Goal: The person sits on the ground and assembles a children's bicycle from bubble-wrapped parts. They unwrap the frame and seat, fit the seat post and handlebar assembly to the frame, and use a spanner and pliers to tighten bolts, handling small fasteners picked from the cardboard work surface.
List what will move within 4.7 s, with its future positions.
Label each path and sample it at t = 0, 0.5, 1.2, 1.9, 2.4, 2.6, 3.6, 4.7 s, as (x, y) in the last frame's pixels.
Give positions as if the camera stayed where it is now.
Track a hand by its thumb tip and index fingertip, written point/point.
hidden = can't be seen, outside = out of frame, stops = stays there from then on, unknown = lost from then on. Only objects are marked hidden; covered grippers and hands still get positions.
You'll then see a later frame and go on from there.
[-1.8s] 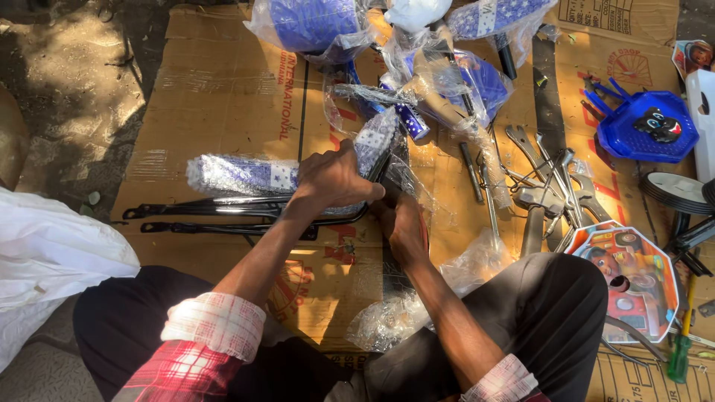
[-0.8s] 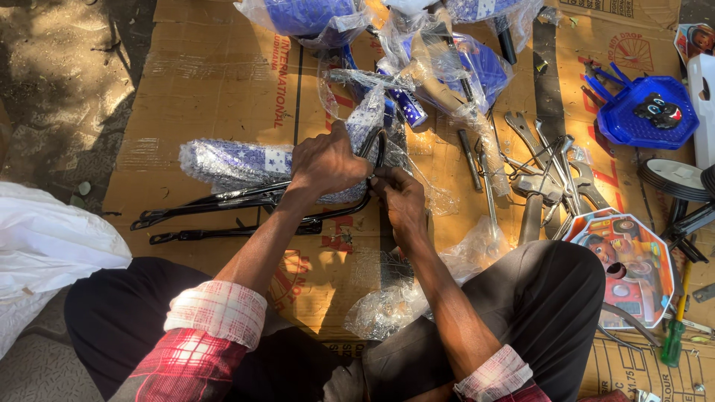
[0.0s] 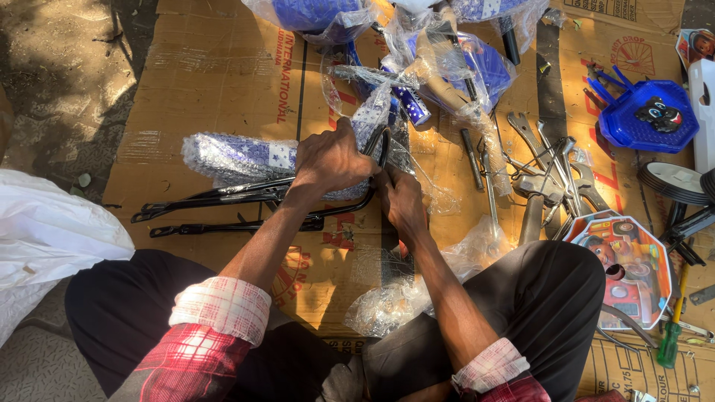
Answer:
left hand: (368, 171)/(340, 140) (351, 168)/(333, 139) (352, 167)/(332, 138) (348, 165)/(331, 140) (348, 160)/(329, 128) (347, 159)/(331, 132) (349, 159)/(333, 141) (351, 164)/(336, 143)
right hand: (378, 171)/(370, 177) (370, 183)/(368, 181) (370, 181)/(369, 181) (379, 169)/(372, 184) (382, 166)/(374, 171) (386, 174)/(374, 179) (384, 167)/(374, 174) (386, 160)/(385, 158)

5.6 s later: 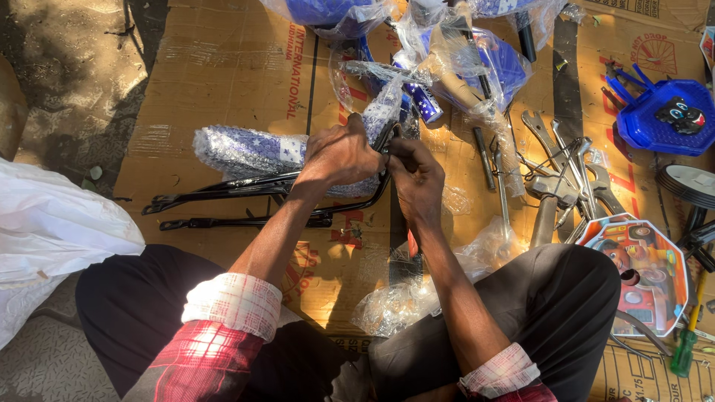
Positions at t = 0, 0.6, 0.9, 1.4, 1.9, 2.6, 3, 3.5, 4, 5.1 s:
right hand: (389, 160)/(388, 153) (388, 149)/(388, 164) (389, 159)/(390, 162) (389, 158)/(392, 150) (389, 161)/(389, 158) (391, 155)/(388, 150) (394, 159)/(390, 150) (403, 162)/(395, 147) (440, 155)/(438, 149) (600, 221)/(624, 219)

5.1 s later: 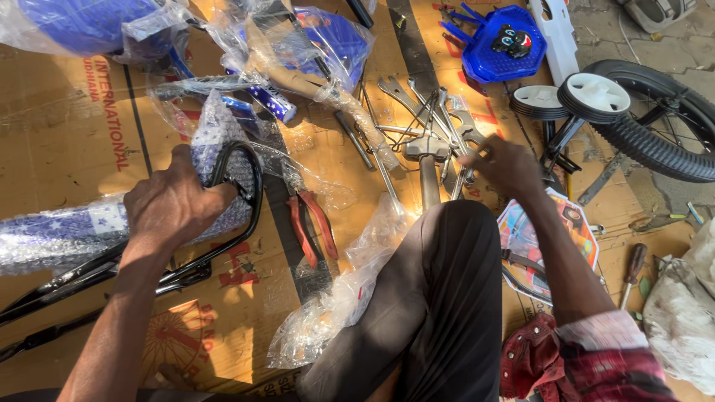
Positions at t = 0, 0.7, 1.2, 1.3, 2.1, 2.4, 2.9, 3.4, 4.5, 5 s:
bubble-wrapped blue seat with black metal backrest frame: (117, 237) (118, 239) (132, 233) (131, 229) (117, 196) (112, 193) (115, 192) (102, 196) stops
Y-shaped socket wrench: hidden hidden (538, 154) (565, 135) (275, 180) (276, 179) (258, 185) (261, 184) (269, 177) (263, 181)
left hand: (225, 189)/(188, 169) (223, 194)/(185, 173) (221, 179)/(183, 143) (216, 181)/(189, 155) (193, 171)/(179, 129) (200, 168)/(180, 125) (186, 167)/(163, 114) (218, 174)/(216, 129) (221, 179)/(222, 167) (220, 179)/(224, 167)
right hand: (462, 165)/(482, 156) (518, 200)/(535, 201) (547, 161)/(555, 165) (557, 161)/(566, 164) (266, 176)/(271, 164) (274, 176)/(280, 169) (253, 182)/(261, 180) (257, 174)/(286, 166) (270, 179)/(277, 186) (264, 178)/(268, 209)

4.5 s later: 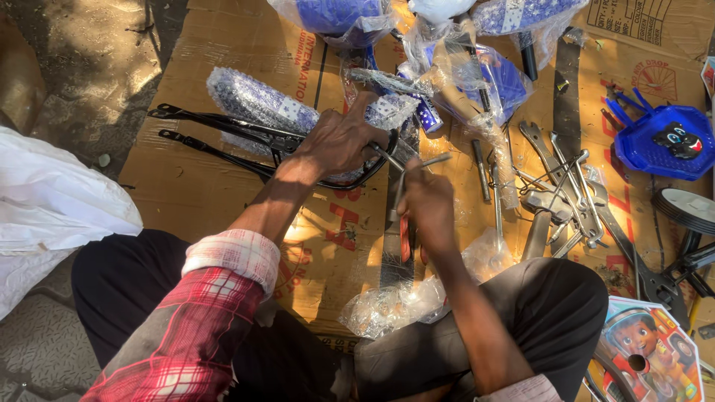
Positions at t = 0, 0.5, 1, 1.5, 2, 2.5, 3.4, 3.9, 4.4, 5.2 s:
bubble-wrapped blue seat with black metal backrest frame: (296, 134) (295, 134) (296, 134) (295, 134) (295, 134) (295, 134) (283, 127) (238, 52) (277, 62) (282, 121)
Y-shaped socket wrench: (404, 171) (403, 172) (404, 173) (404, 174) (403, 173) (409, 173) (446, 181) (419, 181) (416, 183) (397, 188)
left hand: (375, 156)/(380, 148) (373, 156)/(381, 148) (371, 158)/(381, 151) (374, 156)/(382, 144) (377, 156)/(383, 147) (372, 153)/(383, 145) (369, 140)/(356, 70) (210, 27)/outside (282, 63)/outside (364, 140)/(363, 77)
right hand: (407, 172)/(406, 181) (407, 169)/(395, 196) (416, 168)/(391, 193) (411, 172)/(393, 185) (418, 159)/(396, 182) (401, 176)/(405, 198) (448, 173)/(437, 178) (416, 177)/(411, 174) (413, 179)/(409, 174) (392, 189)/(387, 186)

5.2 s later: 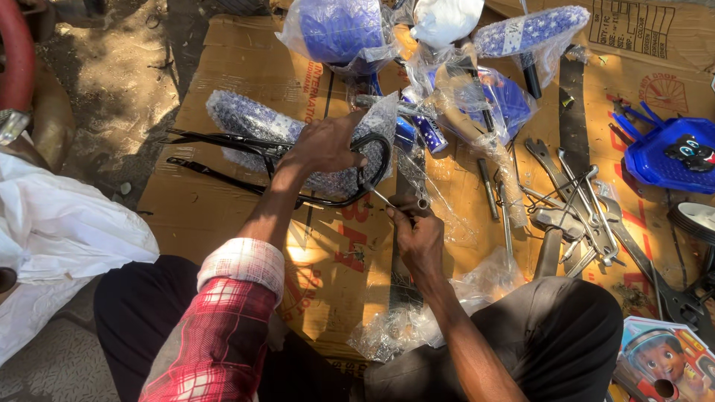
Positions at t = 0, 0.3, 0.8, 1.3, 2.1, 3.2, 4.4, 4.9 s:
Y-shaped socket wrench: (402, 210) (389, 206) (392, 196) (388, 204) (388, 201) (392, 200) (388, 204) (387, 203)
left hand: (368, 164)/(365, 104) (366, 161)/(362, 107) (365, 160)/(361, 113) (362, 168)/(385, 126) (372, 190)/(361, 195) (372, 191)/(362, 196) (369, 193)/(361, 194) (372, 186)/(362, 189)
right hand: (397, 211)/(392, 208) (394, 204)/(386, 196) (397, 209)/(396, 196) (387, 199)/(400, 204) (399, 211)/(408, 207) (397, 203)/(394, 212) (397, 207)/(385, 215) (381, 203)/(377, 208)

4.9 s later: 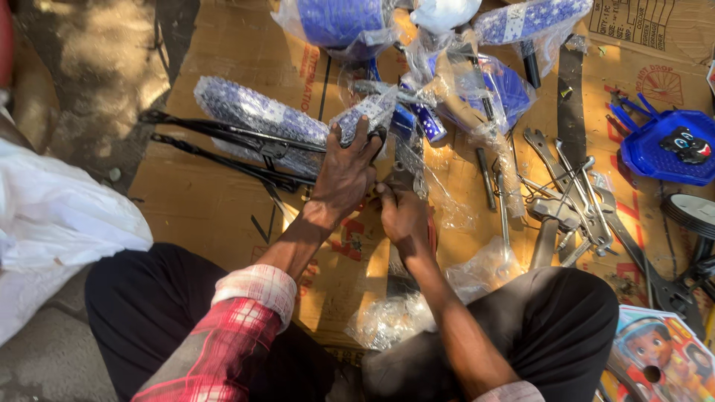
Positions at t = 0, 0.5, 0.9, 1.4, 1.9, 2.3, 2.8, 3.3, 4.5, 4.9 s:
bubble-wrapped blue seat with black metal backrest frame: (285, 140) (285, 132) (284, 128) (284, 126) (281, 127) stops
Y-shaped socket wrench: (388, 190) (387, 186) (393, 177) (388, 180) (388, 186) (386, 185) (408, 173) (383, 163) (380, 189) (387, 182)
left hand: (372, 173)/(362, 176) (357, 151)/(352, 95) (343, 141)/(349, 98) (350, 141)/(352, 99) (345, 140)/(348, 114) (341, 143)/(351, 99) (346, 148)/(346, 102) (350, 149)/(347, 99) (346, 142)/(342, 118) (345, 141)/(345, 109)
right hand: (381, 190)/(377, 195) (391, 190)/(405, 178) (393, 185)/(391, 179) (394, 177)/(394, 180) (389, 198)/(383, 180) (386, 178)/(382, 189) (404, 173)/(405, 173) (385, 166)/(375, 151) (372, 179)/(374, 185) (379, 184)/(373, 163)

